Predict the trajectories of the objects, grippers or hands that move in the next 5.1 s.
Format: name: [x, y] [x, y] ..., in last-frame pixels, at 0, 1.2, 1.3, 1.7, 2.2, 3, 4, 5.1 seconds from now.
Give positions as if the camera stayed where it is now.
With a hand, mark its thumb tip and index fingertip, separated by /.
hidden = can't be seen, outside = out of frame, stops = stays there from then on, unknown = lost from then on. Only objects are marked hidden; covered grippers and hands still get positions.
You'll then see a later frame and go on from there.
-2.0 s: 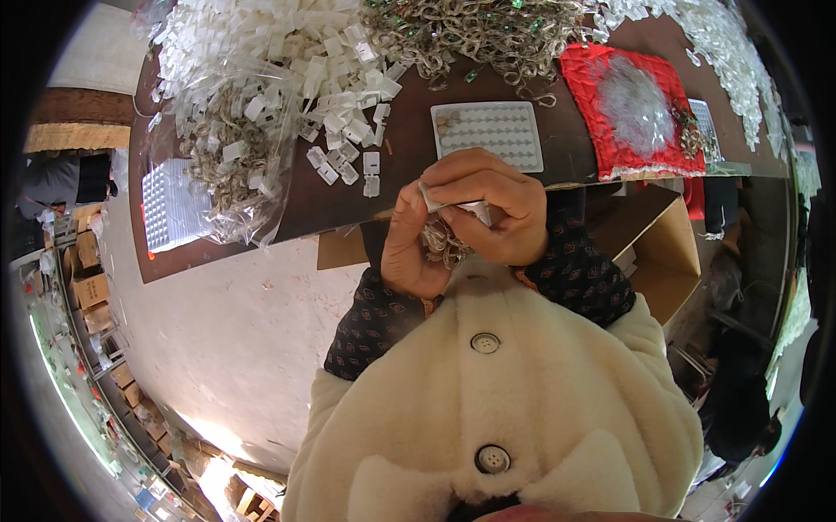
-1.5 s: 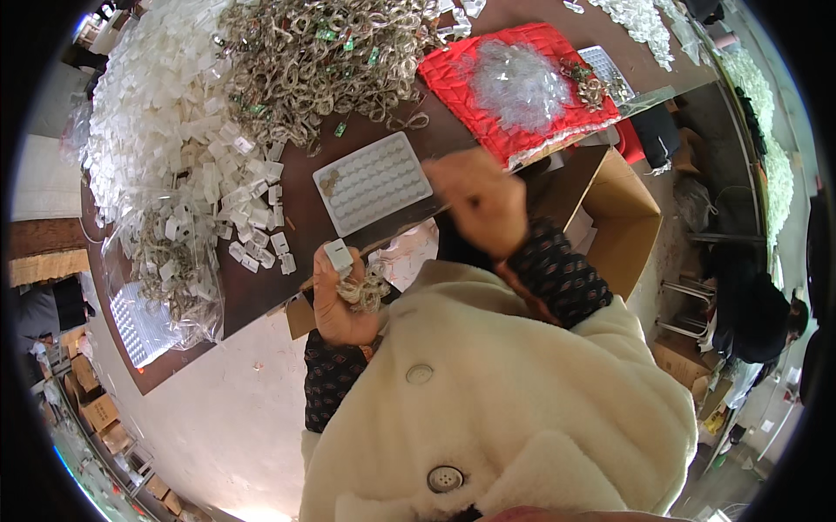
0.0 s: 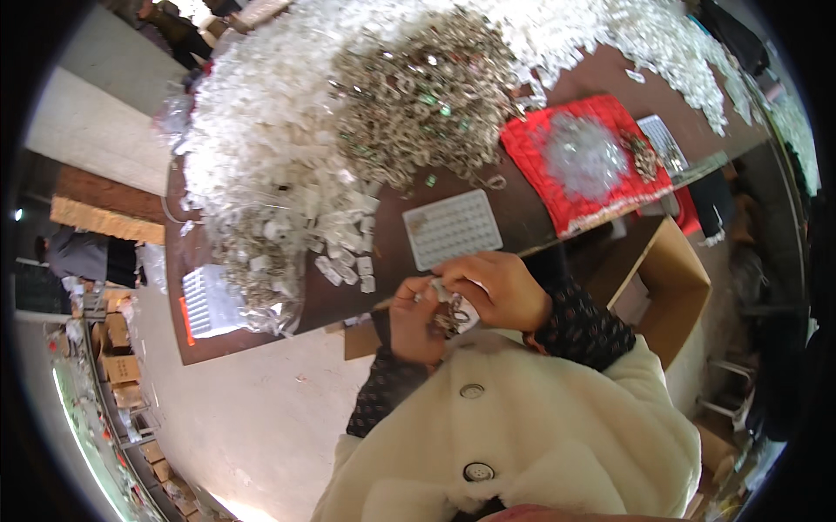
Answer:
white hinged plastic battery case: [366, 274] [366, 274] [366, 274] [366, 274] [366, 274] [430, 284] [404, 309] [396, 281]
coiled wire with small circuit board: [489, 181] [454, 313] [451, 318] [430, 289] [468, 289] [453, 305] [446, 337] [429, 313]
left hand: [428, 289]/[434, 280] [432, 283]/[444, 270] [430, 285]/[441, 272] [422, 278]/[427, 266] [269, 246]/[252, 236] [435, 298]/[425, 272] [418, 325]/[403, 316] [405, 298]/[390, 291]
right hand: [457, 286]/[448, 277] [482, 311]/[474, 307] [478, 316]/[467, 305] [440, 273]/[432, 267] [461, 267]/[457, 256] [453, 293]/[440, 280] [436, 319]/[429, 309] [426, 300]/[416, 284]

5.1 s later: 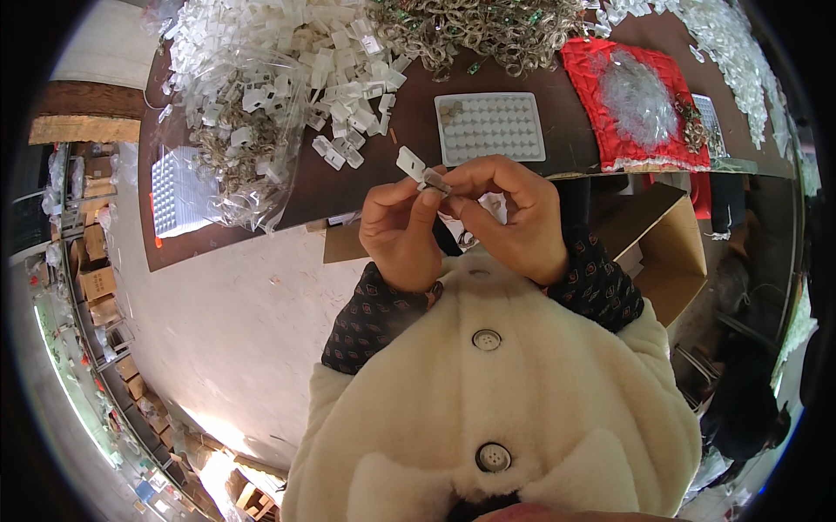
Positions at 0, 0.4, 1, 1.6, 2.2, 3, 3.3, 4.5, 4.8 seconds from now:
white hinged plastic battery case: [421, 172] [416, 170] [413, 155] [414, 153] [425, 154] [420, 158] [425, 162] [439, 183] [434, 168]
coiled wire with small circuit board: [460, 219] [460, 220] [439, 210] [439, 210] [441, 216] [444, 216] [444, 226] stops
left hand: [428, 196]/[411, 184] [414, 197]/[406, 182] [408, 172]/[409, 163] [407, 176]/[403, 160] [414, 179]/[415, 164] [411, 181]/[411, 168] [415, 186]/[416, 171] [407, 185]/[429, 174] [416, 185]/[428, 175]
right hand: [457, 202]/[448, 179] [450, 196]/[455, 181] [472, 119]/[459, 100] [452, 150]/[442, 138] [447, 167]/[422, 158] [446, 165]/[437, 154] [449, 168]/[441, 160] [452, 185]/[442, 164] [457, 167]/[454, 137]

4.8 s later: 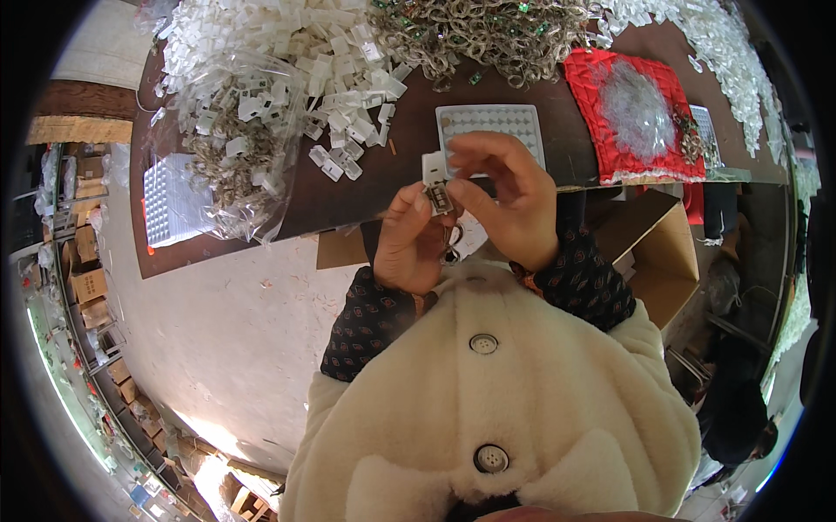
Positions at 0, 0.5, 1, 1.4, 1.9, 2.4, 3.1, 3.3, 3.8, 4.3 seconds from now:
white hinged plastic battery case: [436, 183] [465, 135] [515, 98] [518, 97] [495, 96] [485, 90] [460, 116] [441, 113] [434, 162] [394, 179]
coiled wire with small circuit board: [451, 241] [474, 189] [505, 156] [509, 154] [493, 144] [491, 141] [624, 131] [647, 132] [686, 134] hidden
left hand: [417, 199]/[429, 189] [452, 154]/[446, 140] [505, 116]/[503, 113] [522, 112]/[514, 112] [500, 108]/[489, 109] [487, 104]/[480, 107] [456, 152]/[449, 124] [437, 139]/[430, 114] [422, 188]/[423, 157] [395, 192]/[388, 181]
right hand: [460, 182]/[458, 153] [480, 138]/[479, 142] [526, 92]/[512, 114] [540, 88]/[524, 113] [519, 92]/[502, 109] [504, 94]/[494, 113] [470, 140]/[465, 133] [513, 134]/[511, 132] [686, 116]/[695, 130] [640, 113]/[634, 117]

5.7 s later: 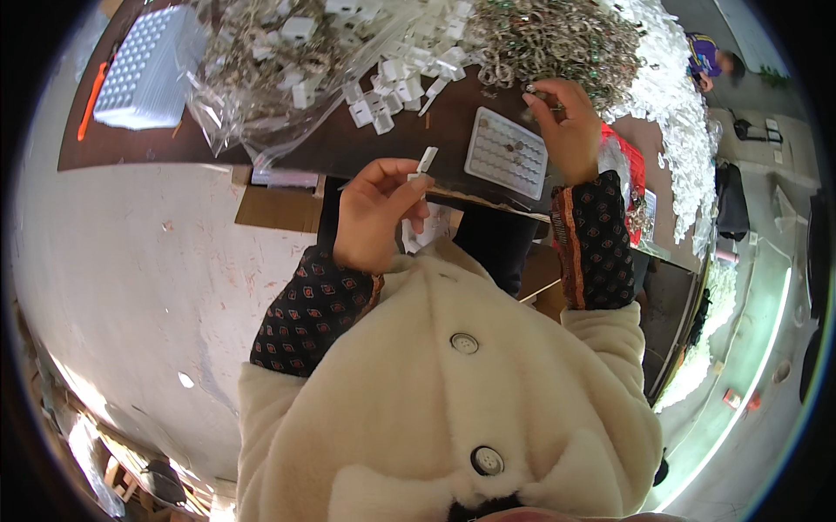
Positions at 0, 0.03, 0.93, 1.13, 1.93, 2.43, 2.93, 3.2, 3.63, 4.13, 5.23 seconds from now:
white hinged plastic battery case: [423, 167] [424, 165] [475, 163] [470, 161] [473, 156] [478, 158] [479, 164] [474, 160] [463, 155] [478, 170] [450, 149]
coiled wire with small circuit board: [533, 104] [533, 103] [500, 190] [516, 200] [519, 198] [521, 205] [525, 208] [515, 226] [505, 199] [515, 203] [462, 199]
small button cell battery: hidden hidden hidden [544, 153] [544, 153] [544, 153] [544, 153] [544, 153] [544, 153] [544, 153] [515, 152]
left hand: [420, 180]/[419, 167] [419, 178]/[420, 166] [474, 180]/[468, 157] [472, 178]/[462, 156] [471, 189]/[467, 157] [470, 183]/[464, 162] [472, 195]/[465, 166] [472, 191]/[460, 160] [466, 188]/[452, 163] [473, 196]/[460, 172] [437, 166]/[437, 151]
right hand: [531, 100]/[539, 86] [538, 96]/[546, 84] [503, 194]/[514, 181] [500, 195]/[513, 182] [503, 199]/[511, 180] [502, 201]/[505, 177] [501, 207]/[505, 185] [499, 207]/[504, 185] [487, 202]/[493, 181] [501, 203]/[511, 192] [512, 161]/[514, 151]

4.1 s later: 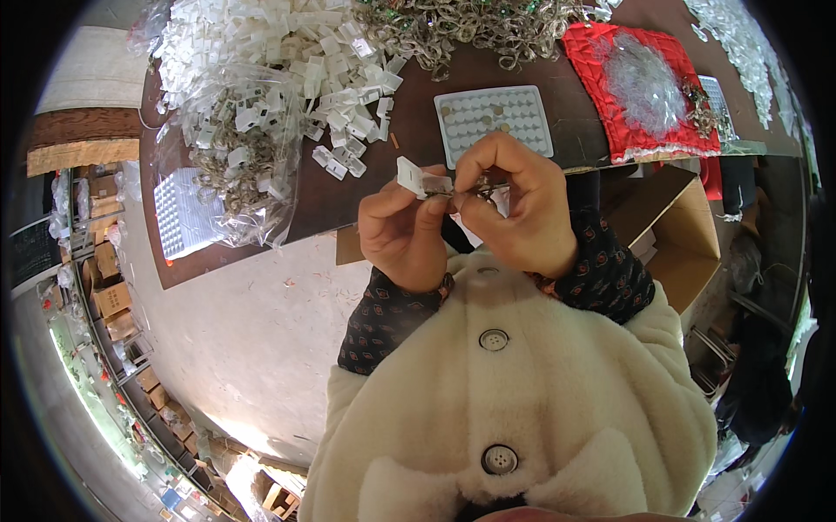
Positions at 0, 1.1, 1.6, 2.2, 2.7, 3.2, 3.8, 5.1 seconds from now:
white hinged plastic battery case: [421, 181] [417, 160] [436, 158] [448, 160] [453, 158] [445, 156] [446, 160] [448, 189]
coiled wire with small circuit board: [481, 191] [453, 199] [458, 202] [464, 205] [467, 210] [462, 203] [466, 210] [457, 230]
small button cell battery: [496, 110] [496, 110] [496, 110] [496, 110] [496, 110] [497, 109] [448, 170] hidden
left hand: [436, 204]/[402, 193] [411, 183]/[407, 167] [420, 180]/[423, 162] [440, 186]/[438, 165] [440, 183]/[443, 165] [429, 174]/[437, 157] [435, 185]/[435, 168] [418, 187]/[445, 170]
right hand: [464, 198]/[464, 184] [504, 128]/[499, 117] [491, 119]/[489, 109] [470, 179]/[461, 171] [472, 173]/[453, 162] [503, 114]/[498, 100] [471, 166]/[462, 159] [466, 199]/[456, 191]

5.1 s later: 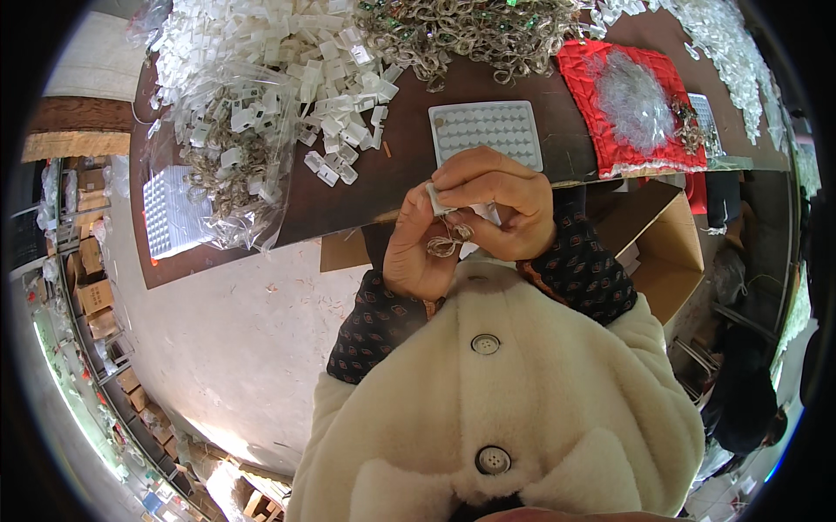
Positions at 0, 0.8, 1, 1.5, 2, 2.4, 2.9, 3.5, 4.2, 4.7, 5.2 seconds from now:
white hinged plastic battery case: [439, 200] [457, 197] [457, 196] [465, 204] [457, 205] [459, 205] [451, 195] [465, 205] hidden hidden hidden
coiled wire with small circuit board: [447, 240] [459, 233] [459, 231] [469, 244] [462, 241] [467, 240] [452, 225] [469, 230] hidden hidden hidden
coiled wire with small circuit board: hidden hidden hidden hidden hidden hidden [538, 63] [525, 180] [474, 179] [479, 198] [481, 216]
white hinged plastic battery case: hidden hidden hidden [377, 136] [377, 136] [377, 136] [377, 136] [377, 136] [370, 151] [438, 178] [440, 198]
left hand: [409, 197]/[437, 180] [433, 191]/[451, 196] [434, 192]/[447, 192] [444, 204]/[454, 190] [436, 208]/[438, 194] [443, 205]/[444, 190] [431, 190]/[448, 173] [457, 193]/[473, 186] [394, 162]/[380, 152] [412, 186]/[408, 181] [447, 206]/[442, 177]
right hand: [457, 210]/[448, 202] [594, 141]/[594, 125] [592, 137]/[591, 128] [513, 181]/[511, 170] [473, 199]/[470, 189] [489, 190]/[484, 182] [535, 64]/[540, 48] [518, 181]/[518, 163] [485, 185]/[481, 172] [481, 179]/[477, 164] [478, 183]/[472, 165]

